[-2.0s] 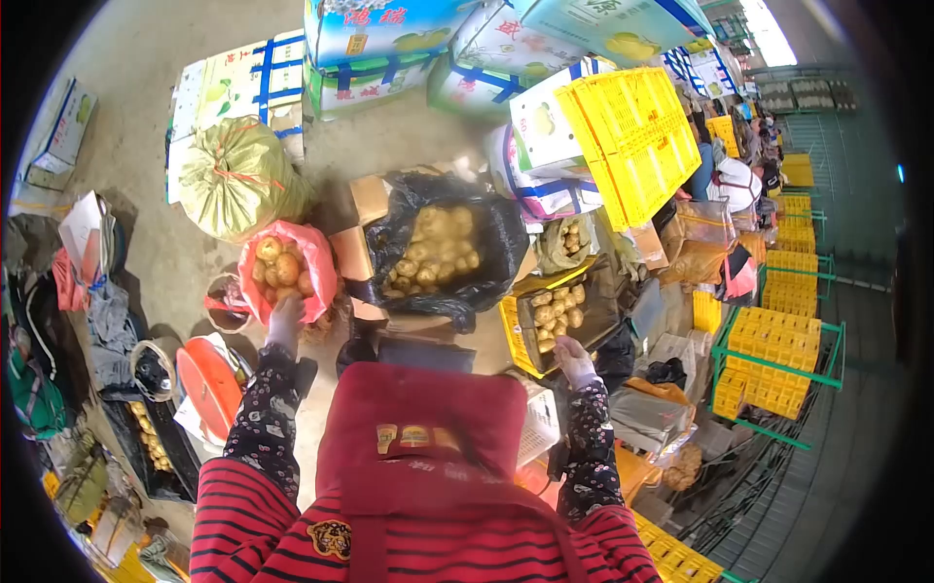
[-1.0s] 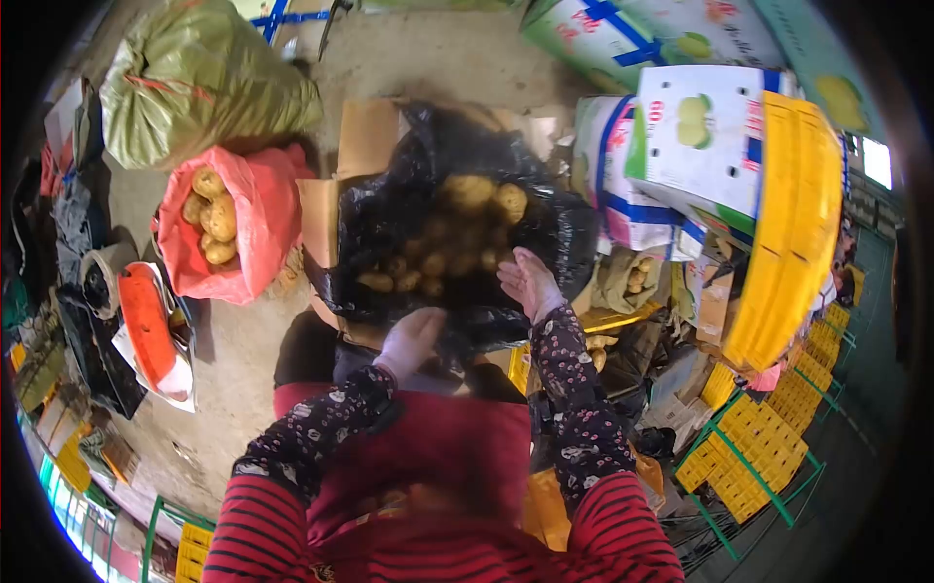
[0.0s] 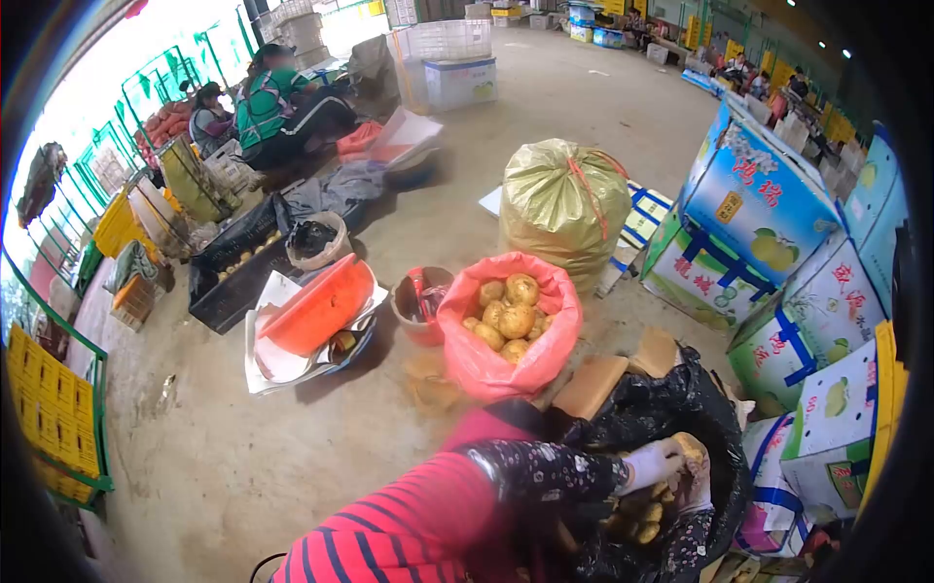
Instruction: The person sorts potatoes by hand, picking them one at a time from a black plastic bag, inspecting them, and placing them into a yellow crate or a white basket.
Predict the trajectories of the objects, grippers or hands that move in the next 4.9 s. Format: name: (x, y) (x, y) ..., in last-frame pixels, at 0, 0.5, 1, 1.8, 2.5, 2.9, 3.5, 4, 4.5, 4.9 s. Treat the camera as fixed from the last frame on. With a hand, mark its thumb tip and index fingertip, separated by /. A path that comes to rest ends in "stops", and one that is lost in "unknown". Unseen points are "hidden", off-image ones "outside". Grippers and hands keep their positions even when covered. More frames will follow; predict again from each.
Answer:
oblong yellow potato: (689, 449) (682, 470) (681, 475) (685, 476) (696, 467) (699, 465) (690, 472) stops
left hand: (680, 462)/(681, 456) (669, 490)/(687, 462) (670, 492)/(687, 461) (681, 493)/(701, 469) (693, 486)/(716, 456) (697, 470)/(703, 450) (696, 457)/(698, 464) (707, 448)/(706, 471) (710, 452)/(708, 474) (698, 454)/(696, 468)
right hand: (688, 460)/(698, 438) (682, 493)/(705, 462) (685, 490)/(694, 462) (696, 493)/(702, 471) (698, 491)/(712, 468) (698, 480)/(719, 458) (712, 477)/(715, 466) (716, 474)/(732, 461) (727, 476)/(730, 463) (700, 478)/(721, 457)

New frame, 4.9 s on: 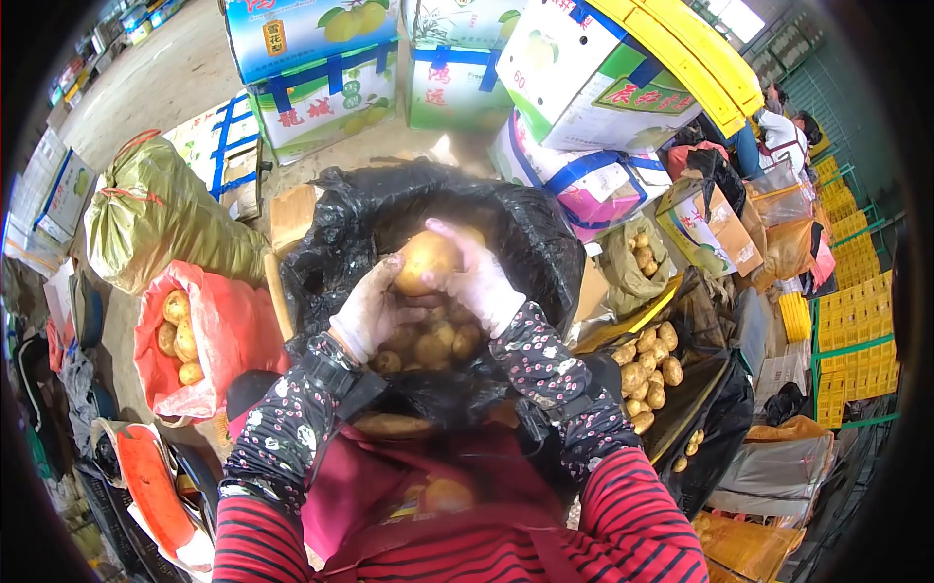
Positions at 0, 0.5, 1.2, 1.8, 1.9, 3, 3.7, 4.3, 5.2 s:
oblong yellow potato: (426, 262) (430, 255) (461, 255) hidden hidden hidden hidden hidden hidden
small oval yellow potato: (468, 240) (468, 240) (468, 240) (468, 240) (468, 240) (464, 241) (435, 269) (430, 255) (465, 270)
left hand: (395, 254)/(421, 259) (398, 261)/(420, 248) (378, 257)/(389, 242) (401, 274)/(388, 273) (394, 272)/(379, 272) (375, 232)/(386, 226) (408, 259)/(439, 260) (421, 286)/(418, 227) (448, 280)/(447, 240)
right hand: (425, 267)/(430, 224) (438, 257)/(441, 223) (451, 277)/(458, 232) (676, 387)/(673, 387) (683, 363)/(683, 358) (467, 231)/(469, 232) (427, 296)/(436, 239) (465, 250)/(473, 221) (444, 268)/(449, 238)

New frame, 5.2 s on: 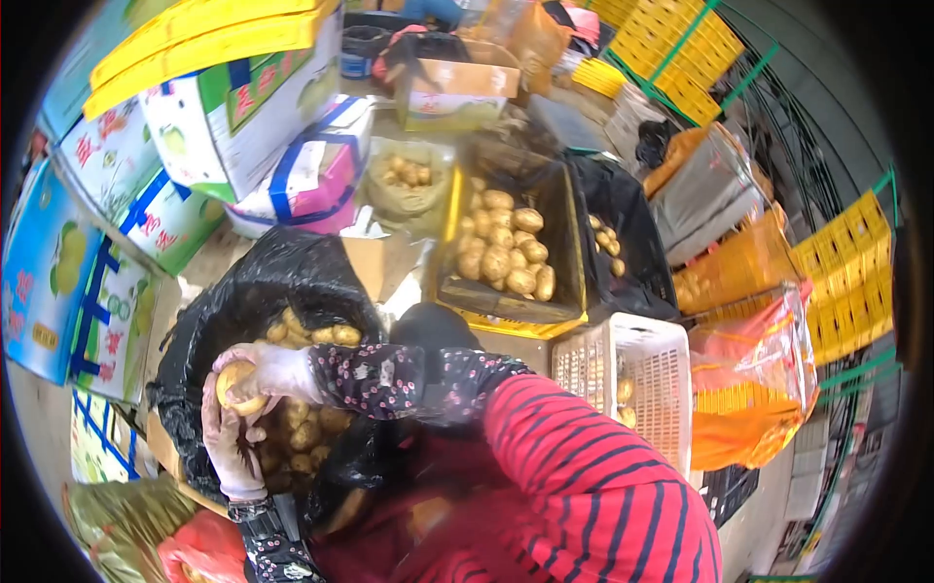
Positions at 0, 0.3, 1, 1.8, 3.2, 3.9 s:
small oval yellow potato: (238, 386) (370, 217) hidden hidden hidden hidden
left hand: (230, 410)/(215, 376) (203, 411)/(207, 392) (171, 425)/(178, 406) (163, 422)/(171, 405) (242, 414)/(199, 387) (235, 421)/(206, 397)
right hand: (230, 398)/(218, 370) (364, 246)/(365, 209) (254, 336)/(256, 325) (301, 328)/(293, 319) (252, 414)/(213, 367) (257, 418)/(216, 372)

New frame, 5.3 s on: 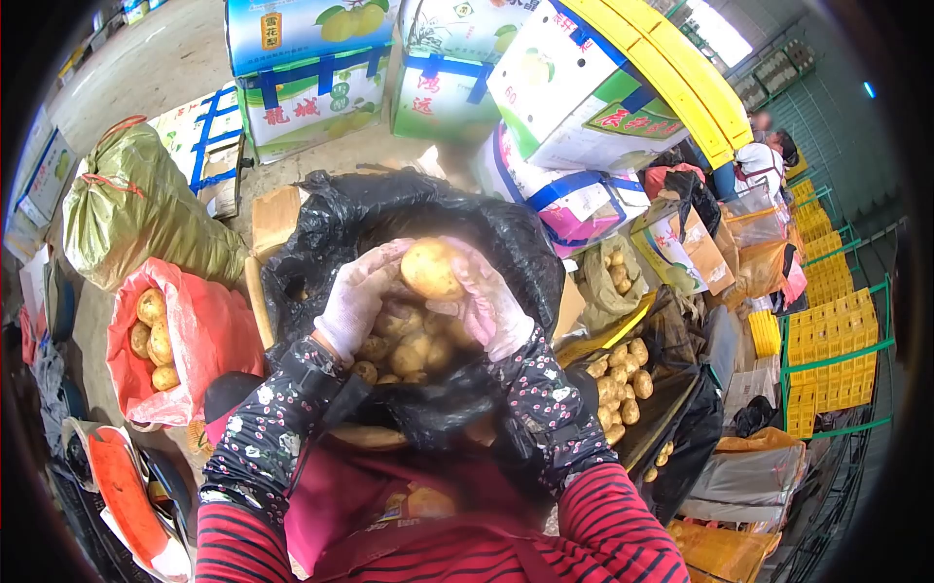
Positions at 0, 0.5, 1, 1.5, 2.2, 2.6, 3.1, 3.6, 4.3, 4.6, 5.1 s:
round blemished potato: (433, 268) (433, 275) (416, 292) (426, 296) (148, 303) stops
left hand: (401, 264)/(414, 245) (400, 263)/(412, 251) (415, 291)/(425, 261) (408, 302)/(414, 265) (140, 299)/(137, 291) (190, 210)/(203, 192) (282, 204)/(305, 200) (294, 191)/(318, 190) (382, 252)/(403, 258) (375, 234)/(400, 244) (390, 280)/(396, 235)
right hand: (456, 258)/(443, 241) (446, 273)/(441, 244) (418, 318)/(427, 256) (426, 321)/(432, 248) (427, 313)/(436, 249) (439, 328)/(443, 288) (401, 261)/(407, 265) (386, 253)/(392, 255) (402, 315)/(427, 241) (428, 265)/(435, 241) (415, 298)/(439, 229)

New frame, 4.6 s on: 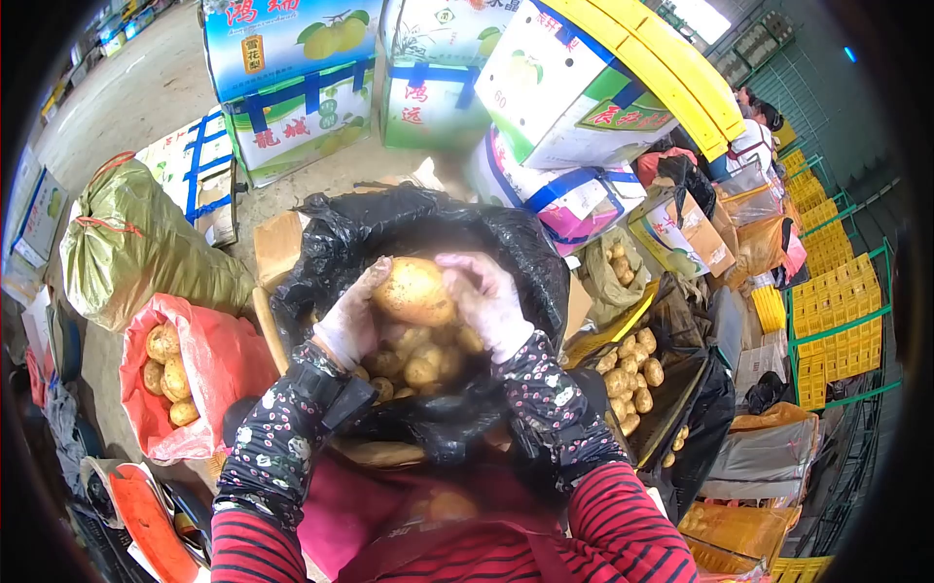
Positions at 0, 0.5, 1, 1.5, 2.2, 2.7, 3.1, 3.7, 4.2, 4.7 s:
large oblong potato: (416, 291) (422, 283) (422, 286) (439, 289) stops
left hand: (384, 258)/(408, 264) (404, 303)/(403, 256) (415, 323)/(412, 253) (375, 315)/(409, 261) (391, 293)/(399, 262) (383, 299)/(396, 270) (396, 305)/(401, 266) (398, 308)/(402, 265) (400, 303)/(407, 268) (395, 309)/(399, 272)
right hand: (439, 284)/(442, 259) (429, 318)/(446, 247) (445, 286)/(452, 250) (428, 324)/(441, 264) (432, 325)/(448, 259) (436, 330)/(441, 267) (441, 321)/(451, 261) (440, 325)/(450, 262) (443, 323)/(455, 258) (432, 328)/(448, 262)

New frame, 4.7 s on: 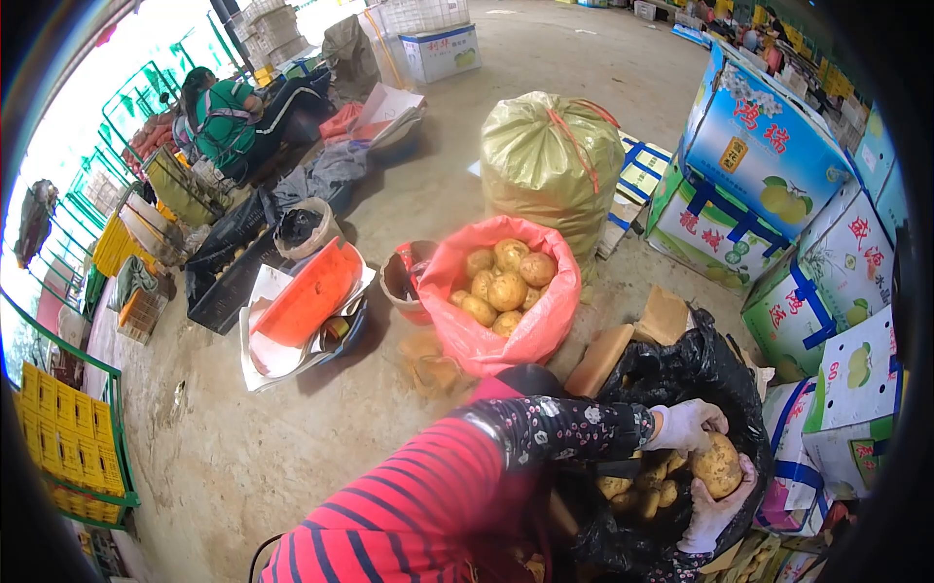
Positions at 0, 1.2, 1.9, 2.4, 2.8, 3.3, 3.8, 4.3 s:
large oblong potato: (715, 463) (713, 460) (713, 460) (728, 430) (736, 436) (735, 481) hidden outside
left hand: (701, 449)/(720, 431) (704, 466)/(724, 427) (703, 465)/(724, 426) (722, 431)/(729, 401) (719, 448)/(742, 402) (724, 480)/(753, 441) (722, 448)/(731, 428) (712, 434)/(722, 420)
right hand: (697, 482)/(745, 457) (728, 481)/(742, 451) (740, 481)/(739, 450) (741, 483)/(756, 464) (750, 479)/(749, 470) (748, 494)/(753, 465) unknown

